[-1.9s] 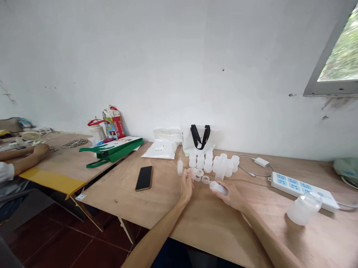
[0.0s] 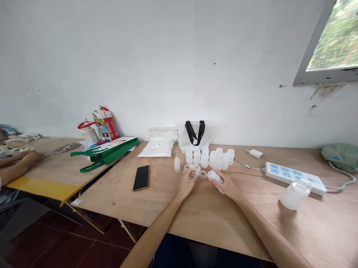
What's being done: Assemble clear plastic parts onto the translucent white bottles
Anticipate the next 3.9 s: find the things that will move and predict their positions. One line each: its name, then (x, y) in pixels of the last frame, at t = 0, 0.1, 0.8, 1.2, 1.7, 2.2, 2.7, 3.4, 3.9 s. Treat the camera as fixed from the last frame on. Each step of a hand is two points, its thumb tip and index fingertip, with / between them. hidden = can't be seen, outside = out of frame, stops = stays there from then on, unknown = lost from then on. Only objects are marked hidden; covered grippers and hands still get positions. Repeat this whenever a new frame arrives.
translucent white bottle: (215, 179) (216, 177) (211, 183) (207, 184) (205, 184) (204, 182) (208, 183) (214, 175) (214, 176)
small clear plastic part: (192, 174) (194, 179) (203, 181) (198, 192) (199, 190) (199, 189) (199, 188) (203, 181) (203, 181)
left hand: (199, 175)/(199, 174) (200, 179)/(200, 175) (205, 183)/(209, 175) (201, 178)/(202, 178) (204, 180)/(200, 181) (201, 175)/(198, 184) (203, 178)/(201, 182) (190, 169)/(188, 160) (190, 167)/(190, 166)
right hand: (210, 178)/(209, 174) (210, 177)/(211, 172) (206, 189)/(205, 179) (205, 187)/(203, 180) (205, 186)/(203, 181) (207, 184)/(201, 179) (209, 185)/(203, 178) (211, 177)/(212, 170) (210, 178)/(212, 170)

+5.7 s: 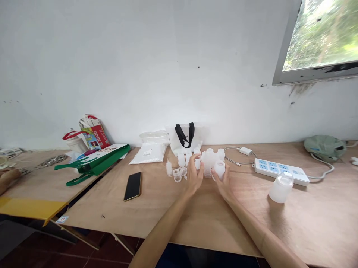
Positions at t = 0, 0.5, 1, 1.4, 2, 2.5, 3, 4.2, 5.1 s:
translucent white bottle: (219, 169) (205, 175) (229, 163) (225, 163) stops
small clear plastic part: (197, 163) (201, 171) hidden hidden hidden hidden hidden hidden hidden
left hand: (203, 164)/(201, 155) (206, 176)/(201, 164) (198, 184)/(199, 177) (196, 181)/(198, 178) (167, 156)/(167, 150) (169, 160)/(168, 156) (168, 161)/(166, 157) (169, 161)/(166, 157) (172, 169)/(170, 168)
right hand: (212, 171)/(219, 163) (204, 182)/(206, 167) (224, 166)/(233, 160) (221, 168)/(228, 160) (226, 167)/(233, 158) (226, 167)/(232, 159) (226, 168)/(231, 160) (226, 168)/(230, 161) (230, 169)/(236, 157)

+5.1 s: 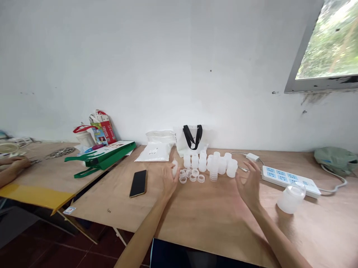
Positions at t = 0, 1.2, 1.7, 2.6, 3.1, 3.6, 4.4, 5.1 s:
translucent white bottle: (291, 198) (208, 186) (219, 181) (230, 175) (215, 182) stops
left hand: (179, 169)/(177, 167) (205, 183)/(205, 180) (194, 170)/(189, 165) (217, 159)/(213, 149) (214, 184)/(212, 171) (212, 181)/(208, 176) (212, 183)/(208, 171) (212, 187)/(211, 181)
right hand: (239, 173)/(245, 162) (207, 189)/(207, 186) (212, 180)/(215, 179) (222, 173)/(225, 173) (209, 185)/(207, 178) (210, 186)/(211, 183) stops

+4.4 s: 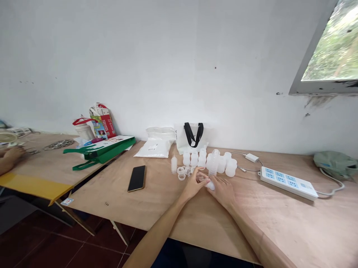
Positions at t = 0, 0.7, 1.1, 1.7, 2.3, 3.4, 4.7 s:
translucent white bottle: (210, 184) (211, 182) (210, 183) (212, 185) (211, 183) (216, 178) (216, 179)
left hand: (211, 182)/(206, 170) (211, 185)/(209, 180) (206, 177)/(202, 183) (205, 185)/(206, 183) (204, 177)/(203, 178) (184, 159)/(185, 160) (176, 157)/(175, 156)
right hand: (210, 186)/(209, 182) (210, 184)/(211, 182) (210, 186)/(207, 178) (209, 187)/(207, 178) (207, 184)/(207, 178) (210, 178)/(212, 174) (210, 179)/(212, 175)

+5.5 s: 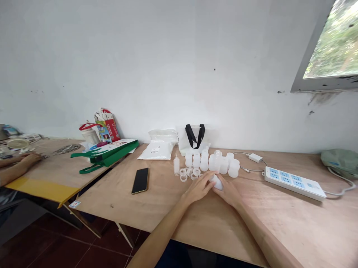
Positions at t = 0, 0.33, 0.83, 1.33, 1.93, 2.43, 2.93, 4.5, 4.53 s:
translucent white bottle: (216, 182) (213, 182) (247, 170) (244, 168) (240, 164) stops
clear plastic ring: (202, 178) (201, 178) (207, 181) (209, 186) (203, 177) stops
left hand: (214, 183)/(217, 174) (206, 174)/(204, 181) (212, 185)/(210, 180) (215, 192)/(212, 186) (197, 173)/(198, 168) (200, 176)/(203, 173) (207, 183)/(209, 186) (211, 180)/(204, 195) (211, 180)/(204, 195)
right hand: (213, 185)/(212, 177) (214, 186)/(210, 179) (239, 169)/(249, 164) (242, 169)/(248, 165) (248, 173)/(250, 162) (232, 173)/(228, 169) (222, 186)/(220, 189) (204, 187)/(202, 188) (205, 185)/(202, 189)

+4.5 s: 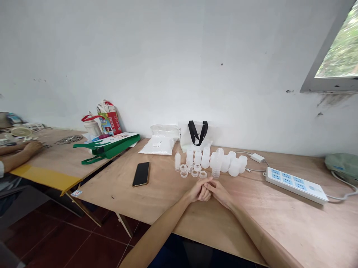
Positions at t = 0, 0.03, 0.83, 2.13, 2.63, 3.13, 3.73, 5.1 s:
left hand: (211, 177)/(204, 192) (211, 177)/(203, 192) (208, 178)/(218, 189) (208, 168)/(214, 172) (206, 169)/(208, 177) (213, 176)/(216, 178) (213, 176)/(204, 184) (220, 185)/(221, 179)
right hand: (204, 184)/(201, 185) (205, 182)/(202, 185) (201, 196)/(199, 196) (202, 185)/(202, 185) (204, 183)/(201, 178) (204, 181)/(203, 178) (207, 182)/(201, 176) (214, 173)/(209, 168)

